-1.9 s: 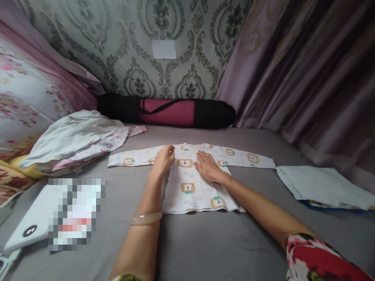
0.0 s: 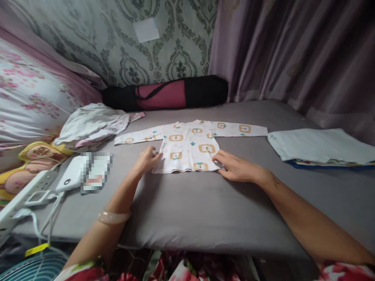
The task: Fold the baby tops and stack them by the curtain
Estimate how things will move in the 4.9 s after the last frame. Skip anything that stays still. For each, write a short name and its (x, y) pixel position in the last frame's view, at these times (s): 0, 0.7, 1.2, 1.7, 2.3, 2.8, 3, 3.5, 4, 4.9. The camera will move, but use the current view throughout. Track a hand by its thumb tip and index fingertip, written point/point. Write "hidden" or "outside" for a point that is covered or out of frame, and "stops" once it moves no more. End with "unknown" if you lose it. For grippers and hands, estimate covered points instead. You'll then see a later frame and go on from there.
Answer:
left hand: (162, 154)/(158, 151) (158, 163)/(159, 159) (158, 163)/(163, 163) (159, 164)/(165, 162) (154, 166)/(161, 158) (152, 166)/(157, 155) (153, 166)/(160, 157) (154, 166)/(159, 160) (169, 154)/(169, 157) (216, 140)/(213, 134)
right hand: (221, 170)/(213, 165) (232, 165)/(223, 169) (195, 159)/(190, 151) (186, 134)/(186, 128) (170, 145)/(174, 136) (154, 168)/(155, 156) (165, 164)/(167, 153) (205, 160)/(203, 149) (225, 144)/(220, 144) (228, 130)/(222, 130)

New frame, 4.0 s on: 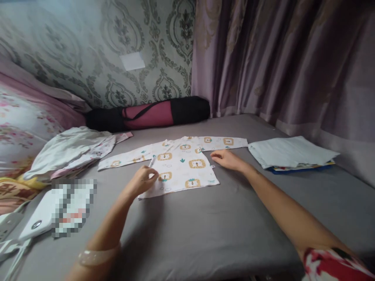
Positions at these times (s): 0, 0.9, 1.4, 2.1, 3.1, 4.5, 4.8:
left hand: (159, 175)/(159, 178) (204, 155)/(201, 149) (225, 169)/(214, 158) (214, 160)/(216, 158) (235, 174)/(232, 166) (199, 142)/(201, 143) (203, 145)/(203, 141)
right hand: (212, 159)/(207, 158) (214, 145)/(209, 145) (215, 146)/(209, 146) (232, 139)/(228, 138) (238, 142)/(240, 142) (238, 131)/(243, 126) (238, 125)/(243, 120)

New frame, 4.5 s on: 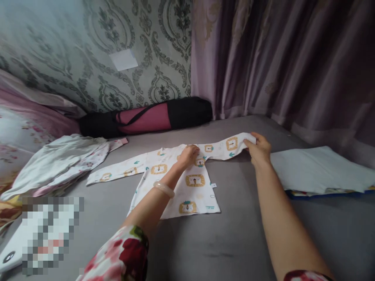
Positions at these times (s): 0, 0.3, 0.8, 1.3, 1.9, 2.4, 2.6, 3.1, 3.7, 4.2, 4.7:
left hand: (198, 152)/(200, 152) (203, 156)/(202, 150) (209, 160)/(204, 148) (202, 159)/(200, 147) (152, 145)/(163, 150) (158, 155)/(157, 143) (156, 156)/(158, 148) (158, 160)/(159, 150) (155, 160)/(156, 149) (163, 158)/(163, 155) (160, 159)/(161, 156)
right hand: (244, 140)/(250, 133) (244, 133)/(250, 126) (211, 119)/(216, 114) (195, 128)/(199, 121) (157, 157)/(153, 152) (189, 138)/(186, 137) (201, 138)/(197, 137) (186, 151)/(192, 144) (186, 151)/(194, 144) (183, 152)/(190, 145) (181, 152)/(188, 144)

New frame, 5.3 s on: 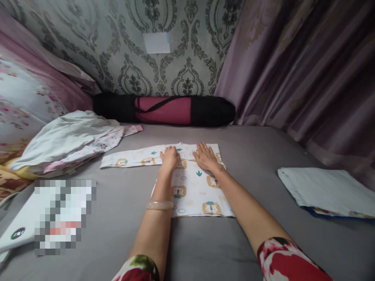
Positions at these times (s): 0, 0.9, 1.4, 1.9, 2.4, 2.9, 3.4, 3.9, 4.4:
left hand: (177, 154)/(179, 151) (163, 145)/(165, 139) (165, 148)/(166, 142) (167, 149)/(169, 143) (174, 153)/(177, 148) (178, 155)/(180, 152) (183, 155)/(180, 152) stops
right hand: (195, 152)/(198, 145) (181, 153)/(184, 145) (168, 154)/(171, 145) (173, 151)/(176, 144) (191, 150)/(196, 142) (198, 148)/(203, 141) (204, 152)/(209, 145) (219, 190)/(216, 173) (249, 247)/(233, 220)

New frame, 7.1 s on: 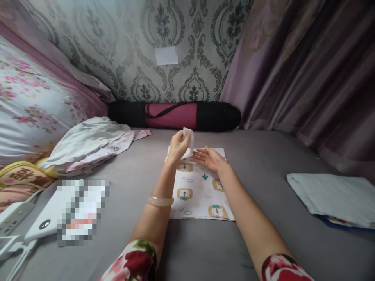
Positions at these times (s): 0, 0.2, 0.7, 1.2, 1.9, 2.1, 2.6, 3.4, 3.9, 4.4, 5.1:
left hand: (192, 133)/(191, 135) (188, 130)/(191, 129) (172, 155)/(172, 149) (171, 162)/(174, 151) (191, 151)/(191, 148) (191, 154)/(186, 147) (188, 153)/(183, 148) (186, 151)/(177, 146) (195, 156)/(190, 149) (196, 153)/(193, 149) (191, 154)/(184, 148)
right hand: (205, 146)/(196, 150) (214, 146)/(200, 149) (211, 149)/(212, 148) (218, 155)/(217, 152) (195, 156)/(193, 149) (196, 158)/(193, 151) (199, 156)/(202, 149) (213, 153)/(217, 148) (200, 157)/(199, 150) (194, 161)/(193, 151) (198, 157)/(199, 150)

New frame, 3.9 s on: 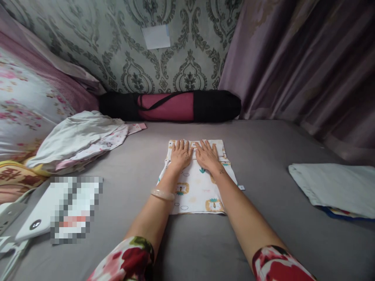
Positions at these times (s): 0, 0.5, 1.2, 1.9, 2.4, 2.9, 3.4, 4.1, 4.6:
white long-sleeved baby top with lion print: (196, 175) (196, 175) (196, 175) (196, 175) (196, 174) (196, 172) (198, 183) (198, 182) (198, 172)
left hand: (192, 149)/(187, 142) (193, 146)/(191, 142) (188, 147)/(181, 141) (184, 146)/(176, 141) (180, 145)/(174, 143) (181, 162)/(169, 149) (159, 215)/(162, 195) (148, 212)/(163, 210) (157, 185)/(161, 183)
right hand: (197, 150)/(196, 143) (191, 154)/(190, 144) (196, 150)/(196, 143) (205, 147)/(210, 141) (213, 146)/(218, 141) (220, 170)/(223, 156) (243, 224)/(231, 212) (249, 211)/(232, 204) (243, 187)/(236, 183)

